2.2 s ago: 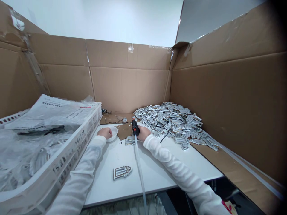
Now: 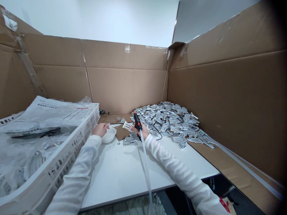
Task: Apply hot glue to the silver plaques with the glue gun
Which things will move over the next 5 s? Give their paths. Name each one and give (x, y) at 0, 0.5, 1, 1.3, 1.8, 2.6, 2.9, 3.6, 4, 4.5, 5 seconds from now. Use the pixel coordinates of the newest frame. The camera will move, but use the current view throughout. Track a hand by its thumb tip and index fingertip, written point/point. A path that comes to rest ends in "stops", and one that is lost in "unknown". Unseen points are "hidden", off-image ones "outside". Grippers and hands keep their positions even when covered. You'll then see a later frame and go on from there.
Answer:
black and orange hot glue gun: (138, 123) (136, 124) (139, 122) (142, 121) (141, 121) (133, 127) (132, 128) (133, 128) stops
arched silver plaque: (128, 126) (127, 133) (128, 128) (129, 126) (131, 128) (123, 124) stops
left hand: (109, 126)/(109, 130) (124, 133)/(124, 135) (128, 130)/(129, 130) (125, 128)/(131, 124) (127, 130)/(133, 125) (124, 126)/(123, 125) stops
right hand: (130, 130)/(135, 127) (130, 133)/(135, 130) (131, 127)/(136, 127) (134, 122)/(136, 123) (134, 125)/(138, 126) (129, 132)/(131, 131) (128, 132)/(129, 130) (130, 129)/(130, 132) stops

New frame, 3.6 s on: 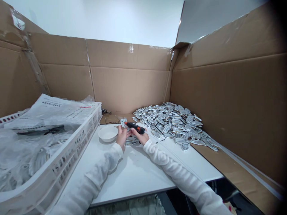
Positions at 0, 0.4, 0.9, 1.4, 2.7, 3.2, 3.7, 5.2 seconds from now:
black and orange hot glue gun: (136, 128) (136, 128) (136, 128) (136, 128) (144, 121) (137, 126) (136, 129) (136, 129)
left hand: (127, 127)/(125, 124) (128, 127)/(126, 124) (128, 127)/(126, 124) (129, 127)/(126, 124) (127, 126)/(124, 125) (122, 121)/(123, 121) (125, 122)/(126, 121) (126, 123)/(127, 122)
right hand: (132, 129)/(133, 132) (132, 129)/(133, 133) (132, 129)/(133, 133) (132, 129)/(133, 134) (141, 121)/(139, 125) (134, 128)/(136, 131) (132, 131)/(135, 134) (132, 131)/(132, 132)

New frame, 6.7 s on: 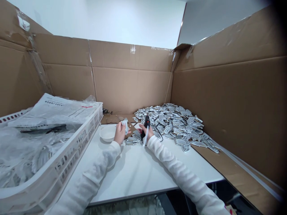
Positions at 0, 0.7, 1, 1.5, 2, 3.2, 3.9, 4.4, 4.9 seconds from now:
black and orange hot glue gun: (147, 124) (140, 124) (159, 115) hidden hidden (138, 127) (139, 127) (138, 127) (143, 123)
arched silver plaque: hidden hidden hidden (132, 138) (127, 125) stops
left hand: (126, 123)/(126, 124) (127, 125)/(126, 123) (134, 132)/(133, 129) (133, 138)/(132, 136) (127, 127)/(126, 128) (130, 125)/(127, 125) (130, 126)/(127, 126) (131, 126)/(127, 126) (128, 125)/(125, 126)
right hand: (139, 123)/(143, 124) (134, 128)/(134, 129) (152, 115)/(153, 118) unknown

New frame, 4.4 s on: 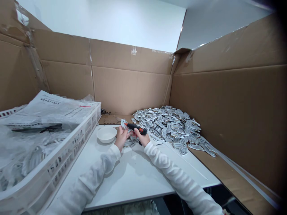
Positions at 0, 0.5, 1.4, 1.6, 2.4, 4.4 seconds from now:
black and orange hot glue gun: (137, 128) (142, 125) (138, 129) (138, 130) (137, 131) hidden
right hand: (134, 129)/(134, 135) (140, 124)/(137, 131) unknown

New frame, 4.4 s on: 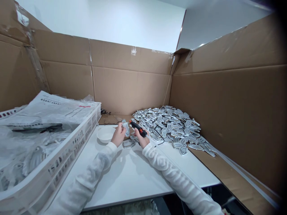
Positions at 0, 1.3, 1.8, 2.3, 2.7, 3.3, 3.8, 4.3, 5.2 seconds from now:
black and orange hot glue gun: hidden (174, 122) (181, 129) (174, 123) (139, 127) (137, 130) stops
arched silver plaque: hidden hidden (130, 141) (131, 139) (123, 125) stops
left hand: (127, 128)/(126, 125) (132, 143)/(131, 139) (130, 144)/(128, 142) (130, 137)/(129, 136) (125, 128)/(125, 127) (127, 128)/(126, 127) stops

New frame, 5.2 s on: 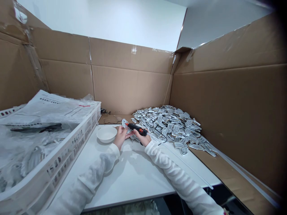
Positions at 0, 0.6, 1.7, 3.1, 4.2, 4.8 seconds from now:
black and orange hot glue gun: (137, 129) (137, 129) (143, 124) (136, 130) (137, 130) (139, 128)
arched silver plaque: (125, 124) (125, 124) (126, 127) (125, 131) stops
left hand: (128, 127)/(127, 127) (128, 127)/(126, 127) (125, 128)/(121, 124) stops
right hand: (134, 130)/(137, 135) (134, 130)/(136, 134) (140, 123)/(138, 128) (134, 129)/(135, 137) (135, 128)/(137, 139) (136, 127)/(136, 134)

